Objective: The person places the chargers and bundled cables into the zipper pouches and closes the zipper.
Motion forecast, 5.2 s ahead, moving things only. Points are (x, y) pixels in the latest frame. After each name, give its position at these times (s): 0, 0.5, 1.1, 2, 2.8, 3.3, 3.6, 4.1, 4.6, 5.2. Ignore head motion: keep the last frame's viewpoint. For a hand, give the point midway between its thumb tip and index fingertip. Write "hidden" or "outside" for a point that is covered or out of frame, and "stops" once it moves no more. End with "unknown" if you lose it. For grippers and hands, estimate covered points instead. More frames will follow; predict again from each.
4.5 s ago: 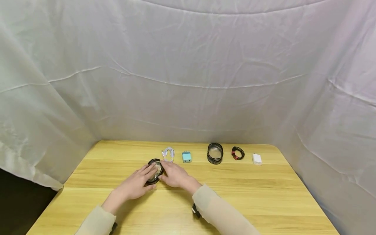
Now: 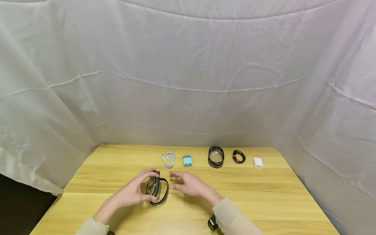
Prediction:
coiled white cable: (169, 159) (169, 159) (169, 159) (169, 159) (168, 161) (168, 161) (169, 159) (170, 157) (173, 156) (174, 165)
right hand: (171, 179) (176, 162) (172, 157) (171, 159) (172, 167) (171, 167) (171, 166) (173, 165) (176, 165) (178, 175)

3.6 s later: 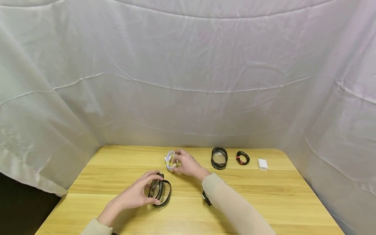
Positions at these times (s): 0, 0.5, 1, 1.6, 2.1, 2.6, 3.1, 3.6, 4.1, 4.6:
coiled white cable: (171, 161) (172, 159) (176, 158) (176, 167) (174, 178) (171, 185) (167, 189) (165, 192) stops
right hand: (174, 168) (175, 167) (179, 167) (181, 177) (179, 188) (176, 194) (172, 198) (169, 199) stops

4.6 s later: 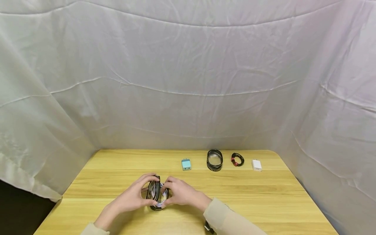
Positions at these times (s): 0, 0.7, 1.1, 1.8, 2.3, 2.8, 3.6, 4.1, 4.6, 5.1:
right hand: (163, 200) (164, 197) (162, 201) (163, 200) (166, 193) (174, 177) (184, 163) (186, 163) (186, 165) (186, 168)

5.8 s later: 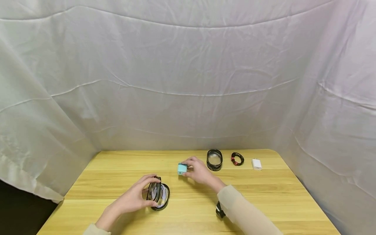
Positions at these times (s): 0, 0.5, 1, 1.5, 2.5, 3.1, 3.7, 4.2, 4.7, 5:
teal charger: (182, 169) (177, 174) (170, 183) (165, 187) (162, 193) (162, 193) (161, 195) stops
right hand: (183, 169) (178, 174) (170, 183) (165, 188) (162, 194) (163, 193) (172, 187) (175, 179) (172, 177) (169, 177)

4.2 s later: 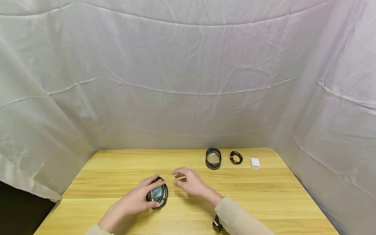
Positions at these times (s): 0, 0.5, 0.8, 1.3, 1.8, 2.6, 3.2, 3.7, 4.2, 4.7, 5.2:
black oval zipper pouch with clear lid: (157, 194) (158, 194) (158, 194) (158, 194) (159, 194) (161, 193) (165, 188) (169, 189) (172, 189) stops
teal charger: (159, 194) (158, 194) (159, 195) (159, 195) (159, 195) (162, 193) (165, 190) (169, 190) (172, 191) stops
left hand: (164, 192) (165, 194) (165, 195) (165, 196) (166, 196) (166, 197) (166, 193) (171, 192) stops
right hand: (173, 178) (171, 176) (168, 176) (167, 176) (165, 179) (169, 181) (174, 180) (180, 184) (184, 188) (186, 185) (183, 183)

